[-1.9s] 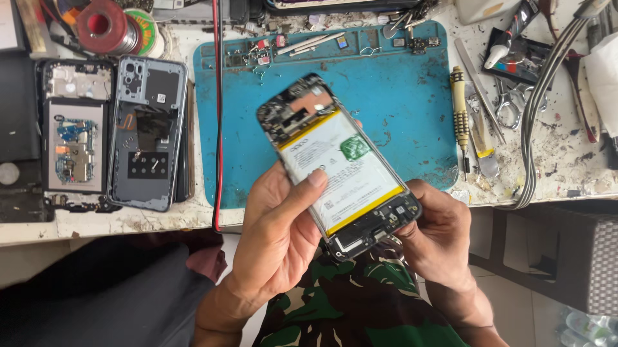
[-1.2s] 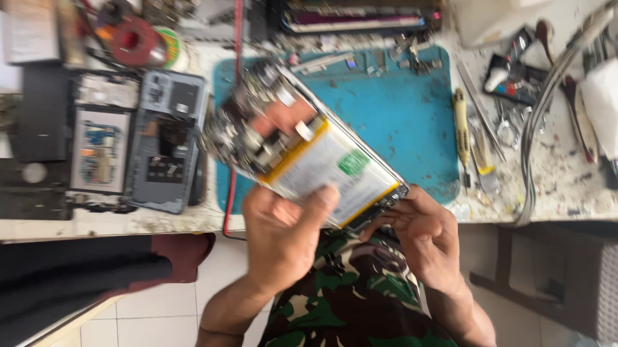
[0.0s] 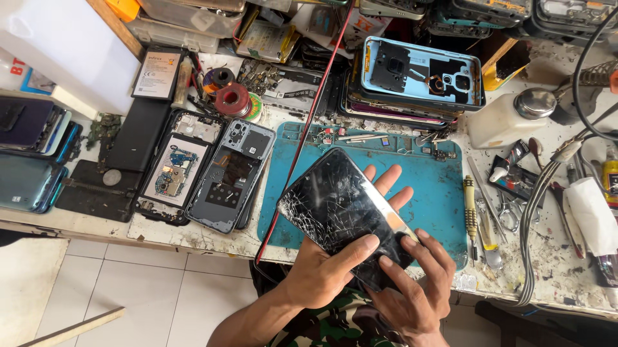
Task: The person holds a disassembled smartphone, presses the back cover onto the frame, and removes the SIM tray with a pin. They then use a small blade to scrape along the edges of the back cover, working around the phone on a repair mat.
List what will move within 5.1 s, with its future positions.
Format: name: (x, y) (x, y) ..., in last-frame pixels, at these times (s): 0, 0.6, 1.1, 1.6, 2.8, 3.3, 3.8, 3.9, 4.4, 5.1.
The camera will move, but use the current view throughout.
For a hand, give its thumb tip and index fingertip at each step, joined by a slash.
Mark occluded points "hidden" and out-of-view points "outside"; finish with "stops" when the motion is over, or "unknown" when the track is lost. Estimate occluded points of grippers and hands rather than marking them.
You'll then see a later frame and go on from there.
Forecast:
opened Oppo phone with exposed battery and cracked screen: (348, 217) (393, 194) (337, 217) (328, 205) hidden hidden hidden hidden hidden hidden
left hand: (374, 240)/(368, 167) (372, 226)/(362, 179) (335, 241)/(342, 229) (338, 220)/(339, 202) (361, 267)/(357, 241) (417, 260)/(400, 235) (429, 272)/(414, 242) (425, 274)/(412, 245) (408, 273)/(403, 253) (397, 265)/(394, 248)
right hand: (365, 267)/(387, 256) (407, 249)/(413, 227) (361, 260)/(375, 252) (356, 249)/(360, 241) unknown

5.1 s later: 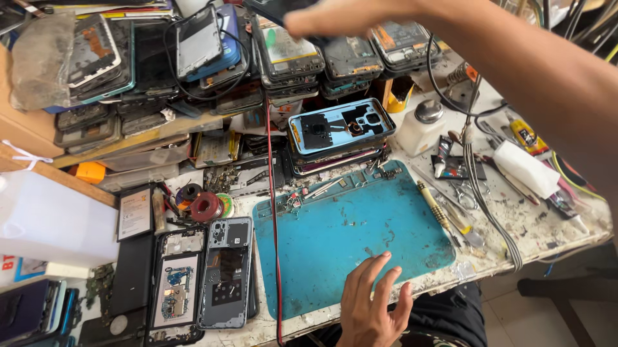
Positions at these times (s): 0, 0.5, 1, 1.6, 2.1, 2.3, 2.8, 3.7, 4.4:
dark blue Vivo smartphone: (285, 10) (373, 289) (367, 285) (376, 280) (387, 269) (384, 269) (374, 278) (362, 282) (343, 304)
left hand: (407, 283)/(395, 269) (376, 313)/(349, 231) (397, 342)/(352, 258) (422, 337)/(352, 253) (427, 313)/(337, 235) (421, 311)/(335, 237) (399, 325)/(324, 248) (375, 334)/(319, 256) (343, 330)/(306, 282)
right hand: (288, 39)/(317, 31) (447, 323)/(374, 229) (447, 307)/(406, 230) (466, 281)/(472, 257) (476, 265)/(485, 253) (470, 269)/(490, 243) (458, 274)/(482, 253) (448, 308)/(475, 247) (426, 318)/(428, 262)

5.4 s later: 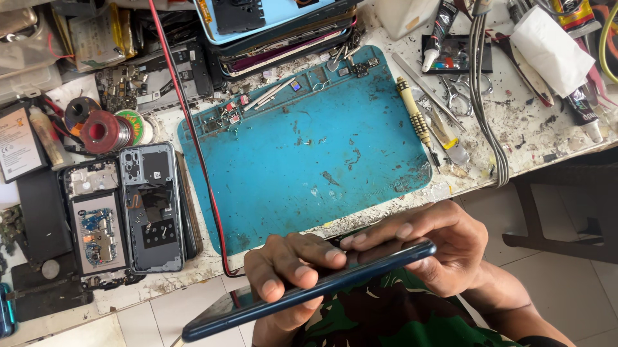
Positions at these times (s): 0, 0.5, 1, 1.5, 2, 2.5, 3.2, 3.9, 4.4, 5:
dark blue Vivo smartphone: (311, 287) (327, 300) (335, 296) (306, 203) (351, 224) (342, 185) (276, 212) (283, 211) (284, 244) (277, 241)
metal SIM ejector pin: (320, 87) (320, 87) (320, 87) (320, 87) (320, 87) (320, 87) (320, 87) (335, 147) (347, 197) (337, 197)
left hand: (316, 295)/(276, 288) (290, 326)/(289, 326) (310, 328)/(317, 323) (279, 213)/(301, 151) (331, 201)/(383, 188) (301, 229)/(300, 192) (287, 212)/(266, 185) (297, 211)/(275, 185) (303, 246)/(280, 229) (295, 242)/(274, 224)
right hand: (418, 258)/(409, 230) (415, 274)/(408, 240) (407, 264)/(407, 235) (358, 245)/(353, 227) (381, 197)/(369, 138) (395, 162)/(416, 127) (361, 149)/(354, 129) (327, 89)/(326, 78) (362, 193)/(360, 176) (349, 198)/(348, 185)

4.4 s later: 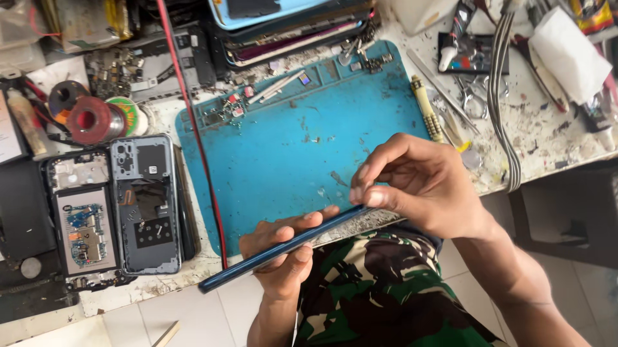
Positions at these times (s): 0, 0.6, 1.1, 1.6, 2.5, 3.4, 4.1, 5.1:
dark blue Vivo smartphone: (288, 246) (280, 242) (261, 215) (269, 220) (272, 205) (271, 193) (265, 194) (272, 243)
metal SIM ejector pin: (358, 200) (348, 199) (332, 192) (339, 194) (357, 133) hidden hidden hidden
SIM tray: hidden hidden hidden hidden hidden hidden (337, 181) (263, 164)
red and white SIM card: hidden hidden hidden hidden hidden hidden (331, 190) (258, 177)
left hand: (307, 248)/(285, 230) (297, 243)/(277, 225) (274, 214)/(255, 186) (284, 210)/(261, 186) (284, 196)/(267, 173) (285, 186)/(261, 154) (275, 186)/(255, 155) (284, 240)/(262, 203)
right hand: (372, 195)/(370, 177) (358, 200)/(357, 187) (339, 196)/(343, 187) (352, 195)/(353, 191) (361, 134)/(357, 124) (345, 173)/(337, 162) (336, 169)/(346, 171) (260, 153)/(264, 148)

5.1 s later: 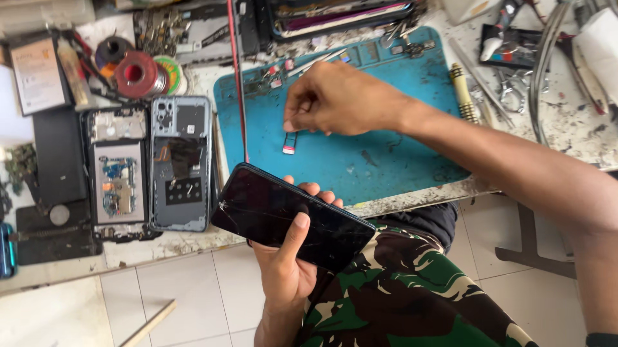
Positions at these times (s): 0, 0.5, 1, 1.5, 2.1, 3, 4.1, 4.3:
dark blue Vivo smartphone: (293, 218) (289, 216) (296, 205) stops
left hand: (306, 215)/(286, 178) (302, 213)/(284, 179) (310, 203)/(293, 170) stops
right hand: (290, 129)/(293, 125) (327, 122)/(321, 118) (407, 234)/(401, 218) (415, 243)/(407, 221) (421, 264)/(424, 239) (413, 260)/(433, 240) (407, 263)/(429, 246) (408, 248)/(424, 236)

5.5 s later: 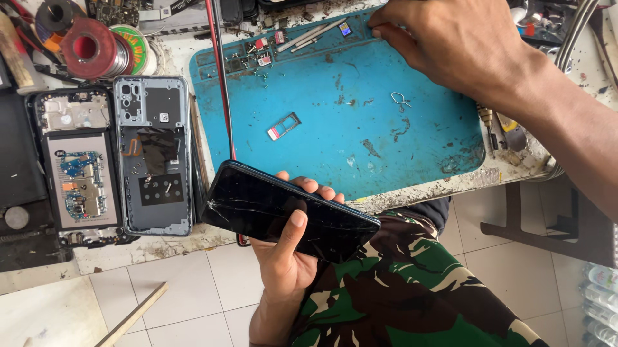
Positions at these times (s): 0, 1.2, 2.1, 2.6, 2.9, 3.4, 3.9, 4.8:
dark blue Vivo smartphone: (292, 211) (292, 211) (293, 212) (299, 217) (281, 240) stops
SIM tray: (284, 126) (289, 133) (345, 216) (356, 239) (316, 127) (288, 107) stops
red and white SIM card: (273, 134) (273, 134) (273, 134) (273, 134) (273, 134) (284, 144) (319, 110) hidden
left hand: (304, 215)/(283, 176) (306, 216)/(286, 176) (317, 218)/(298, 177) (327, 224)/(308, 182) (301, 241)/(277, 203) (303, 241)/(279, 205) (308, 235)/(286, 201) (318, 244)/(293, 208)
right hand: (382, 36)/(385, 24) (307, 128)/(301, 116) (378, 232)/(386, 179) (394, 253)/(381, 221) (332, 117)/(316, 69) (296, 153)/(283, 140) (337, 104)/(322, 95) (344, 110)/(336, 102)

